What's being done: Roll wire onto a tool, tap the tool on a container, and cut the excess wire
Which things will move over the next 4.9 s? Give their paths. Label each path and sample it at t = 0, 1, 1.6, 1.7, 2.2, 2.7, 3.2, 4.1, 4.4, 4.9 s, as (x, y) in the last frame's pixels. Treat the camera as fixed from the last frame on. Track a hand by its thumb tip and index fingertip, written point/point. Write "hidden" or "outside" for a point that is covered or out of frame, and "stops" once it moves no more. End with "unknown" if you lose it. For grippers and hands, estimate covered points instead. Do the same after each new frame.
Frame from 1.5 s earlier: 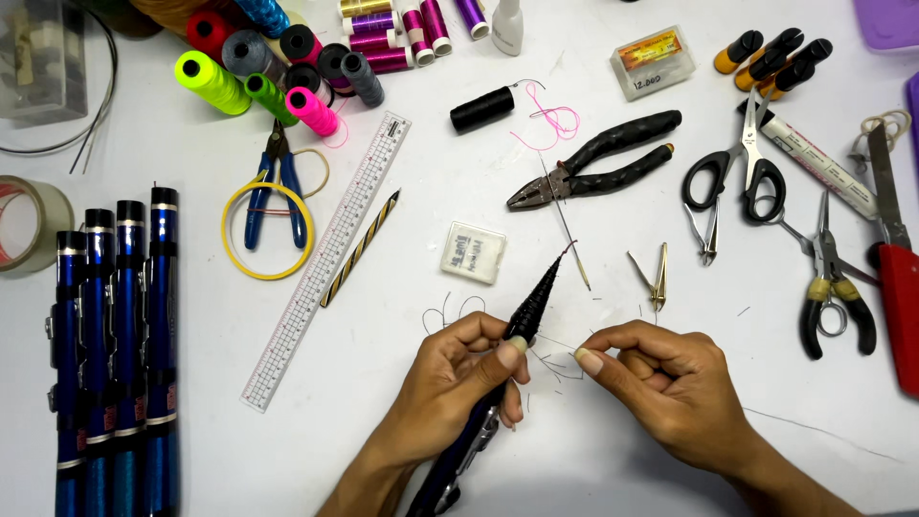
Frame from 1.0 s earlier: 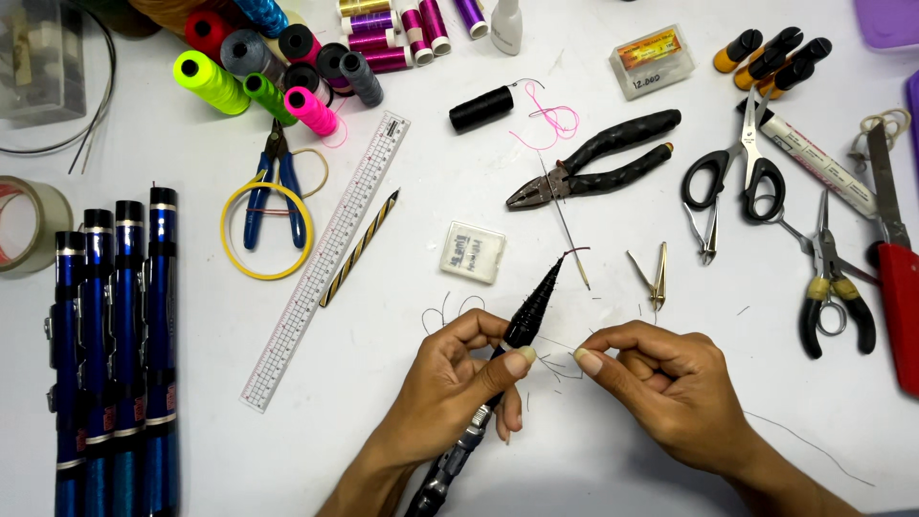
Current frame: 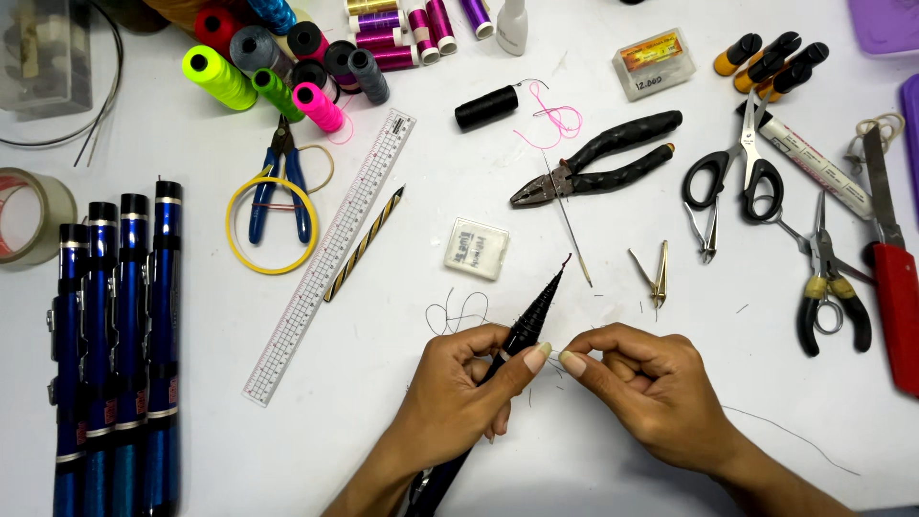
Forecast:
dark blue telescopic fishing rod: (497, 369) (476, 370) (468, 362) (466, 360) (468, 356) (435, 335) (440, 337) (457, 345) (460, 347) (464, 350)
long metal needle: (569, 224) (569, 224) (569, 224) (569, 224) (568, 220) (552, 278) (542, 278) (556, 282) (572, 328) (543, 336)
thin black thread: (744, 412) (544, 338) (643, 421) (646, 425) (641, 417) (606, 415) (607, 415) (604, 415) stops
left hand: (545, 355)/(508, 390) (524, 341)/(480, 386) (509, 334)/(478, 373) (508, 332)/(471, 371) (503, 332)/(470, 366) (467, 305)/(454, 339) (470, 308)/(446, 344) (484, 319)/(456, 344) (486, 322)/(459, 344) (489, 327)/(465, 345)
right hand: (570, 362)/(567, 363) (567, 349)/(570, 352) (571, 304)/(574, 278) (572, 266)/(585, 247) (574, 236)/(589, 242) (562, 285)/(568, 286) (551, 282)/(557, 286) (572, 289)/(576, 291) (592, 332)/(596, 337) (561, 339)/(563, 339)

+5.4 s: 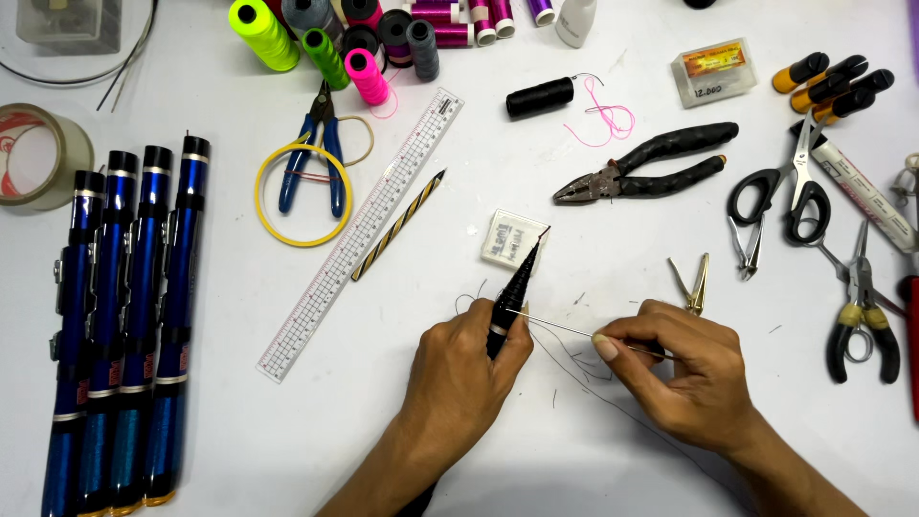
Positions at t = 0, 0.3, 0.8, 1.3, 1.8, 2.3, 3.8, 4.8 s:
dark blue telescopic fishing rod: (494, 343) (493, 342) (479, 335) (480, 336) (485, 340) (486, 341) (494, 348) (465, 333)
long metal needle: (583, 335) (589, 330) (587, 281) (588, 278) (583, 334) (581, 329) (620, 224) (620, 224)
thin black thread: (632, 418) (632, 419) (631, 419) (631, 418) (627, 416) (628, 417) (652, 439) (678, 344)
left hand: (521, 323)/(498, 336) (522, 321)/(493, 339) (510, 310)/(480, 334) (510, 312)/(480, 334) (513, 315)/(485, 336) (511, 317)/(487, 335) (529, 323)/(495, 346) (506, 305)/(473, 346)
right hand: (603, 339)/(603, 339) (606, 335)/(605, 335) (603, 287)/(603, 289) (602, 285)/(604, 283) (600, 338)/(602, 335) (600, 333)/(600, 331) (579, 266)/(594, 252) (851, 381)/(827, 395)

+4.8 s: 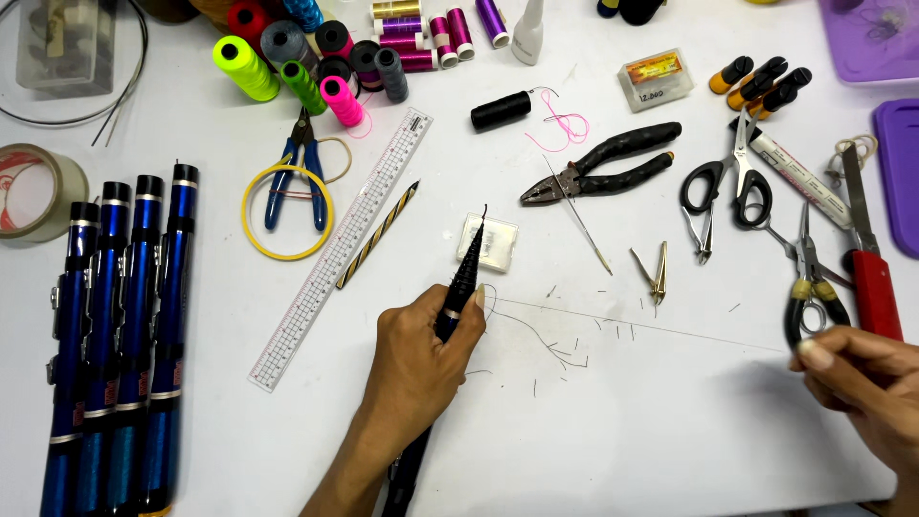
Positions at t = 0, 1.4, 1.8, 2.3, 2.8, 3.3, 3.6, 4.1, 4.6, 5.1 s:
dark blue telescopic fishing rod: (445, 327) (516, 340) (508, 342) (511, 342) (517, 342) (517, 341) (518, 346) (522, 342) stops
gold nail clipper: (655, 279) (690, 243) (677, 242) (678, 241) (678, 241) (677, 241) (674, 242) (635, 268) (602, 277) (618, 275)
thin black thread: (646, 326) (656, 338) (652, 336) (654, 334) (655, 335) (656, 333) (654, 334) (588, 317) (709, 341) (723, 341)
left hand: (482, 299)/(454, 340) (552, 324)/(517, 348) (549, 327)/(501, 357) (555, 317)/(492, 353) (549, 330)/(522, 364) (550, 314)/(536, 365) (564, 332)/(550, 326) (562, 333)/(542, 332) (564, 327)/(540, 308) (568, 333)/(545, 326)
right hand: (811, 352)/(792, 368) (676, 249)/(675, 255) (667, 252)/(668, 257) (668, 254)/(669, 259) (667, 254)/(669, 259) (666, 255)/(668, 260) (665, 255)/(665, 263) (619, 300)/(618, 292) (570, 339)/(585, 291) (576, 335)/(602, 298)

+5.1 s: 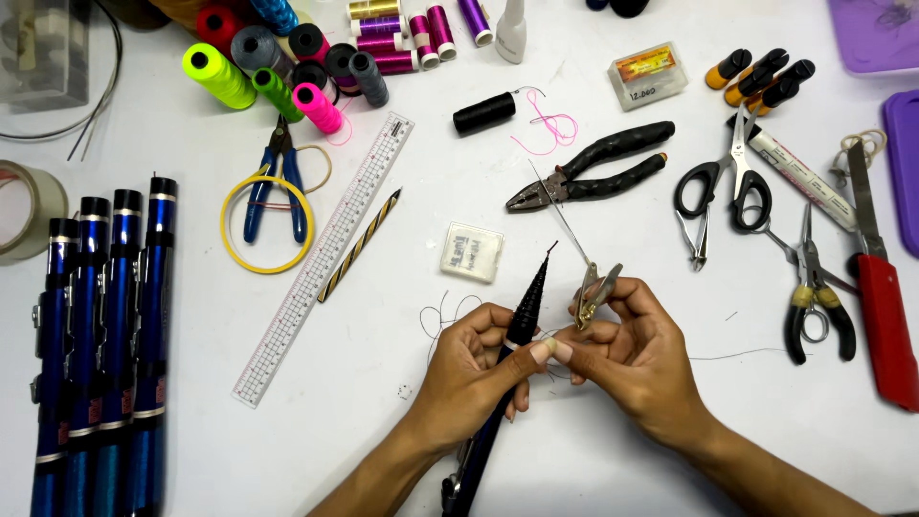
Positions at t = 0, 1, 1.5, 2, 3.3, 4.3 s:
gold nail clipper: (593, 296) (587, 317) (583, 319) (585, 319) (560, 345) (560, 343)
thin black thread: (711, 358) (714, 352) (714, 351) (739, 345) (709, 349) (712, 350)
left hand: (549, 348)/(528, 340) (547, 347)/(533, 324) (546, 347)/(533, 322) (554, 358)/(544, 323) stops
right hand: (560, 349)/(587, 310) (564, 375)/(599, 334) (563, 391)/(582, 330) (600, 353)/(632, 293) (572, 377)/(601, 344) (571, 376)/(600, 344)

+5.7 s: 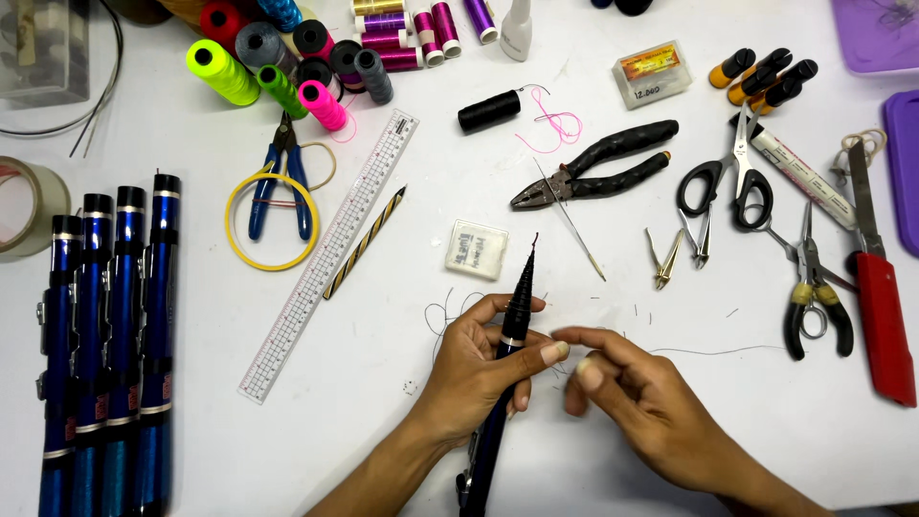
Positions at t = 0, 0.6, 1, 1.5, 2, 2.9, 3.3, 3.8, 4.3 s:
dark blue telescopic fishing rod: (508, 355) (507, 353) (526, 360) (536, 371) (537, 371) (522, 364) (454, 344) (424, 335) (430, 338)
long metal needle: (572, 224) (572, 224) (572, 224) (572, 224) (572, 224) (572, 224) (567, 222) (546, 264) (529, 283)
thin black thread: (689, 352) (611, 334) (725, 354) stops
left hand: (560, 348)/(545, 309) (558, 347)/(539, 311) (560, 351)/(546, 325) (574, 366)/(557, 336) (575, 370)/(559, 327) (562, 356)/(530, 310) (487, 330)/(452, 297) (455, 318)/(423, 293) (461, 319)/(428, 293)
right hand: (585, 371)/(550, 339) (635, 338)/(632, 345) (622, 323)/(631, 281) (569, 321)/(563, 270) (580, 312)/(562, 267) (559, 320)/(547, 264) (566, 230)/(583, 221) (550, 272)/(558, 275) (535, 286)/(544, 289)

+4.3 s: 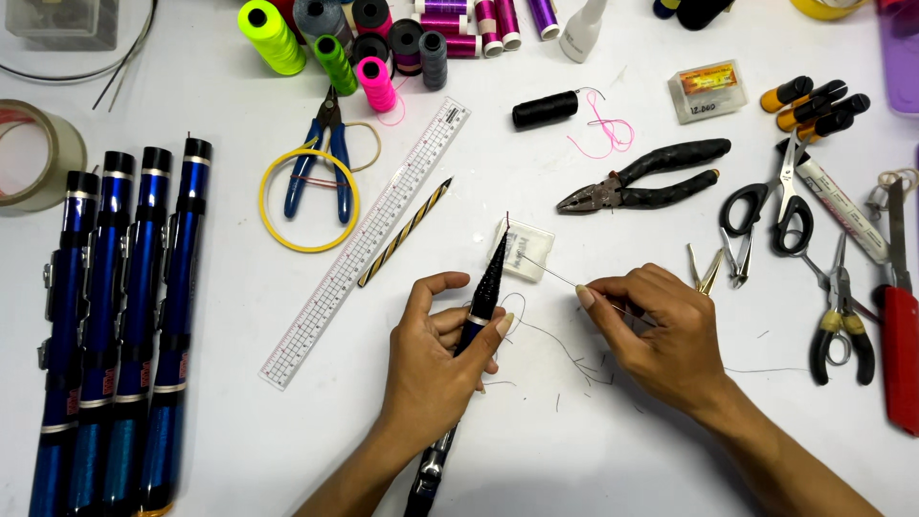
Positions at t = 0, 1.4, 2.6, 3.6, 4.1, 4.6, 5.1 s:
dark blue telescopic fishing rod: (471, 335) (480, 343) (509, 361) (503, 363) (471, 346) stops
long metal needle: (577, 287) (566, 342) (581, 296) (564, 285) (600, 253) (581, 282) (579, 282)
left hand: (507, 319)/(469, 288) (516, 332)/(480, 296) (546, 354)/(514, 312) (541, 357)/(508, 315) (506, 332)/(484, 300) stops
right hand: (584, 292)/(592, 295) (574, 345)/(577, 348) (562, 318)/(543, 307) (541, 310)/(533, 322) (610, 268)/(596, 264) (589, 288)/(592, 288) (587, 286)/(589, 290)

